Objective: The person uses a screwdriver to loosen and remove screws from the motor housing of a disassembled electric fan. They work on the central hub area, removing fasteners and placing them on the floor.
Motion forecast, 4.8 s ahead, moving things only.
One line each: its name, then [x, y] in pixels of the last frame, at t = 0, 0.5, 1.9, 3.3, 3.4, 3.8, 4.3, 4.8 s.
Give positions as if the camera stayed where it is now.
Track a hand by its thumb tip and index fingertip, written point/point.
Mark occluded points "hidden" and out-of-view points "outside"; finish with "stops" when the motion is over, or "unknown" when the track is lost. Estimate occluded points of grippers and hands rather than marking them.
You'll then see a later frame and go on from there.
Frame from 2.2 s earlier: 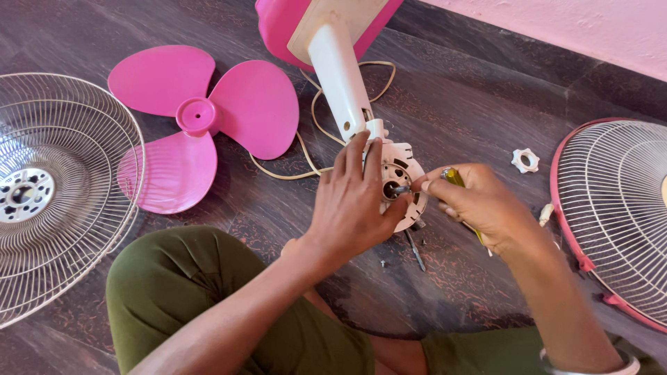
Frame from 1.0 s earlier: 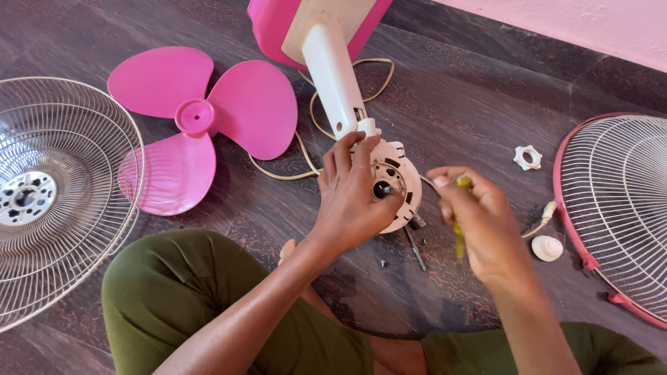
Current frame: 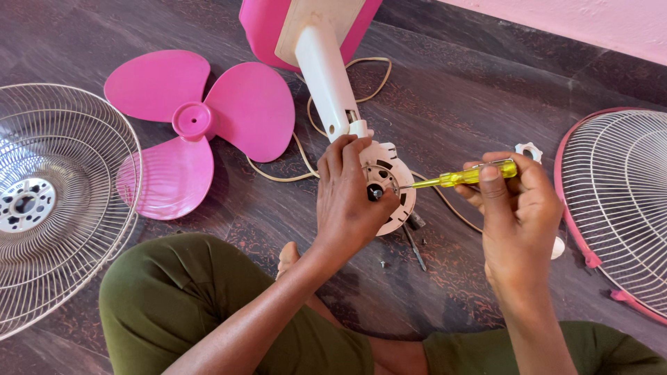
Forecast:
yellow screwdriver: [465, 177] [451, 172] [454, 170] [443, 148] [443, 149] [423, 166] [432, 143] [462, 168]
right hand: [488, 164]/[483, 157] [465, 168]/[468, 134] [471, 160]/[468, 138] [455, 135]/[448, 107] [456, 135]/[450, 109] [422, 170]/[420, 128] [441, 130]/[430, 103] [482, 156]/[483, 142]

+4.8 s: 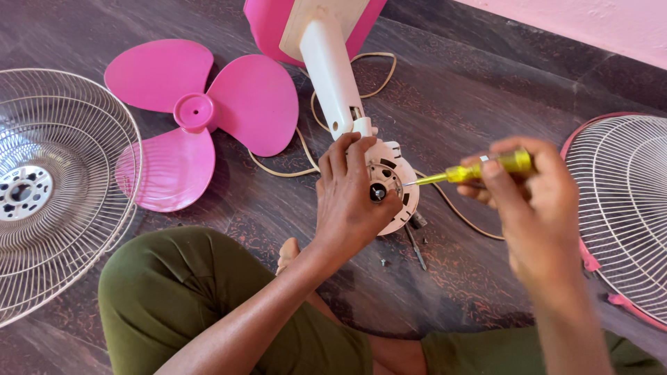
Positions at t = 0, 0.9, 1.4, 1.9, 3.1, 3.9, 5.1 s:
yellow screwdriver: [471, 172] [458, 179] [450, 182] [443, 185] [422, 174] [421, 176] [450, 181]
left hand: [390, 196]/[369, 138] [403, 227]/[380, 139] [404, 228]/[379, 139] [405, 228]/[377, 139] [397, 240]/[364, 139] stops
right hand: [491, 161]/[493, 147] [458, 173]/[473, 158] [454, 179]/[465, 163] [441, 184]/[453, 166] [427, 182]/[437, 133] [416, 172]/[428, 145] [467, 179]/[496, 158]

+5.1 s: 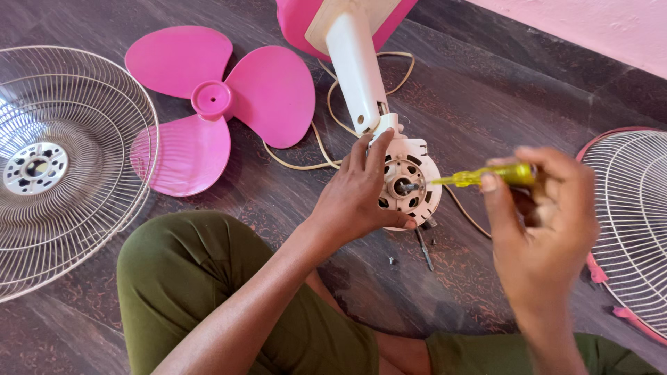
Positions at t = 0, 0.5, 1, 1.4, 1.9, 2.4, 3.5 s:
yellow screwdriver: [477, 177] [475, 226] [440, 243] [448, 234] [447, 227] [443, 230] [427, 223]
left hand: [414, 232]/[385, 130] [413, 230]/[384, 130] [414, 230]/[384, 129] [414, 230]/[384, 129] [419, 195]/[382, 129] [413, 196]/[414, 168] [407, 196]/[413, 185]
right hand: [496, 176]/[527, 156] [472, 230]/[503, 222] [429, 253]/[440, 237] [442, 246]/[449, 216] [442, 237]/[445, 209] [436, 234]/[444, 210] [429, 241]/[428, 225]

